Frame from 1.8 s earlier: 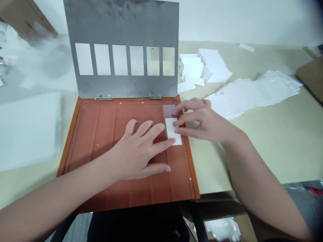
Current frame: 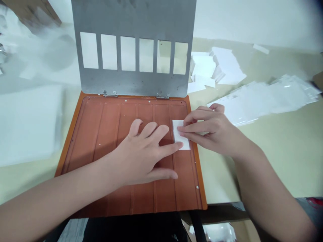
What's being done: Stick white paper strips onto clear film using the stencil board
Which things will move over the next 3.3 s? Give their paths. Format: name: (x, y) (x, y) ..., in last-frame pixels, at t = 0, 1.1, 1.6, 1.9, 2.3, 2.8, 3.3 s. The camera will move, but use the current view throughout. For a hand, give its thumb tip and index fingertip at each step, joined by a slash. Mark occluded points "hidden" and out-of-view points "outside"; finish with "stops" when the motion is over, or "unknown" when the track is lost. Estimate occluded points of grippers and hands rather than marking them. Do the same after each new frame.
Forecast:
left hand: (177, 173)/(180, 144) (177, 175)/(180, 144) (177, 175)/(180, 143) (177, 175)/(180, 142) (176, 180)/(179, 144) (173, 185)/(180, 146) (174, 187)/(182, 148)
right hand: (183, 130)/(183, 138) (185, 130)/(184, 139) (186, 132)/(184, 139) (187, 137)/(185, 145) (196, 131)/(183, 138) (191, 125)/(182, 123) (184, 121)/(187, 122)

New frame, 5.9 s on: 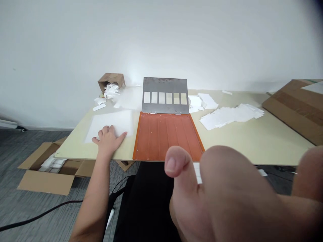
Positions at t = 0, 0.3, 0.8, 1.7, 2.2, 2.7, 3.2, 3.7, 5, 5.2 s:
clear backing film sheet: hidden hidden hidden (122, 122) (139, 121) (148, 121) (152, 122) (156, 116) (156, 121) (156, 121)
left hand: (124, 132)/(114, 128) (123, 132)/(116, 127) (123, 132)/(117, 129) (115, 128)/(107, 119) (133, 133)/(137, 128) (137, 134)/(145, 129) (142, 134)/(151, 131) (147, 133)/(155, 134) (155, 134)/(162, 134) (155, 133)/(162, 133)

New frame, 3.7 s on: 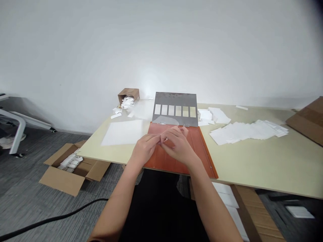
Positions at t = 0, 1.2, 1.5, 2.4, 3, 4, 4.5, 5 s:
clear backing film sheet: (165, 125) (164, 130) (164, 130) (172, 135) (173, 139) (178, 126) (181, 122) (171, 113)
frosted film strip: hidden hidden hidden hidden (177, 141) (196, 139) (203, 142) (208, 152)
frosted film strip: hidden hidden hidden hidden hidden (182, 129) (182, 125) (172, 116)
left hand: (155, 140)/(163, 142) (162, 141)/(168, 142) (162, 141)/(169, 141) (169, 140)/(176, 132) (168, 142)/(178, 134) (172, 128)/(173, 114) (170, 121)/(171, 109) (163, 118)/(160, 106)
right hand: (161, 140)/(164, 144) (166, 142)/(170, 146) (166, 140)/(170, 146) (176, 137)/(173, 140) (178, 138)/(176, 140) (197, 155)/(196, 157) (208, 165)/(207, 170) (209, 170)/(211, 172)

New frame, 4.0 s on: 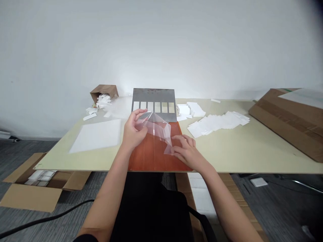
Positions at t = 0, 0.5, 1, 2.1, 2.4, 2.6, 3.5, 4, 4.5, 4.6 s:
clear backing film sheet: (153, 125) (156, 120) (145, 112) (119, 128) (116, 131) (115, 133) (118, 136) (118, 135) (126, 121) (131, 126)
frosted film strip: (168, 138) (175, 140) (182, 148) (175, 154) (177, 146) (176, 144) (175, 140) (175, 140) (167, 139) (167, 139)
frosted film strip: (155, 128) (158, 123) (145, 115) (131, 129) (125, 131) (123, 132) (128, 132) (127, 131) (131, 115) (135, 123)
left hand: (146, 128)/(145, 113) (145, 121)/(145, 107) (136, 118)/(131, 105) (116, 140)/(98, 130) (115, 142)/(96, 131) (113, 143)/(97, 131) (102, 138)/(89, 136) (103, 138)/(90, 135) (120, 135)/(113, 133) (124, 135)/(119, 135)
right hand: (174, 151)/(173, 154) (184, 160)/(184, 165) (184, 165)/(187, 166) (180, 149)/(181, 149) (181, 146)/(177, 145) (180, 143)/(176, 142) (176, 137)/(174, 138) (176, 137)/(174, 137) (162, 140)/(159, 137) (149, 144)/(149, 139)

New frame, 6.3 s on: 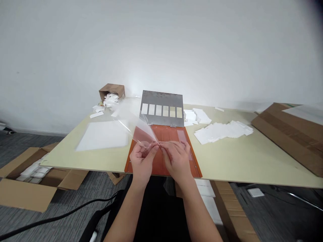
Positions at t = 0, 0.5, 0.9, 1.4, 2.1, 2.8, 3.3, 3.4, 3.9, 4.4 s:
clear backing film sheet: (136, 124) (139, 125) (138, 127) (138, 124) (149, 124) (159, 138) (156, 139) (153, 137) (136, 110) (121, 126)
frosted film strip: (144, 127) (147, 126) (146, 128) (147, 125) (154, 121) (172, 138) (177, 148) (177, 149) (188, 154) (187, 153)
left hand: (159, 146)/(151, 148) (159, 145)/(151, 147) (160, 145)/(153, 146) (161, 146)/(153, 148) (161, 146)/(156, 144) (153, 142)/(150, 137) (150, 136)/(146, 134) (147, 134)/(142, 130) (127, 116)/(122, 110) (125, 111)/(120, 107)
right hand: (163, 148)/(159, 147) (161, 147)/(160, 146) (164, 145)/(161, 146) (164, 147)/(161, 147) (170, 147)/(166, 148) (184, 150)/(180, 152) (190, 159)/(186, 161) (193, 162)/(188, 163) (200, 168)/(195, 170) (196, 170)/(192, 171)

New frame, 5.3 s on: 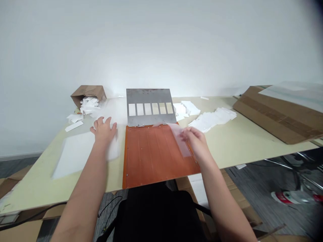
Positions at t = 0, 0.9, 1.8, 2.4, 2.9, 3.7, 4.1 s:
clear backing film sheet: (110, 136) (105, 134) (110, 120) hidden hidden hidden hidden
frosted film strip: (178, 136) (166, 149) (172, 143) stops
clear backing film sheet: hidden hidden hidden hidden (90, 150) (114, 149) (117, 149)
left hand: (115, 123)/(111, 119) (89, 117)/(89, 112) (113, 128)/(118, 121) (112, 140)/(96, 136) (110, 155)/(102, 151) (115, 167)/(112, 157) (117, 170)/(121, 175)
right hand: (184, 130)/(183, 135) (172, 163)/(169, 159) (169, 160)/(172, 149) (168, 161)/(170, 149) (169, 165)/(172, 151) (118, 172)/(116, 169) (123, 176)/(120, 175)

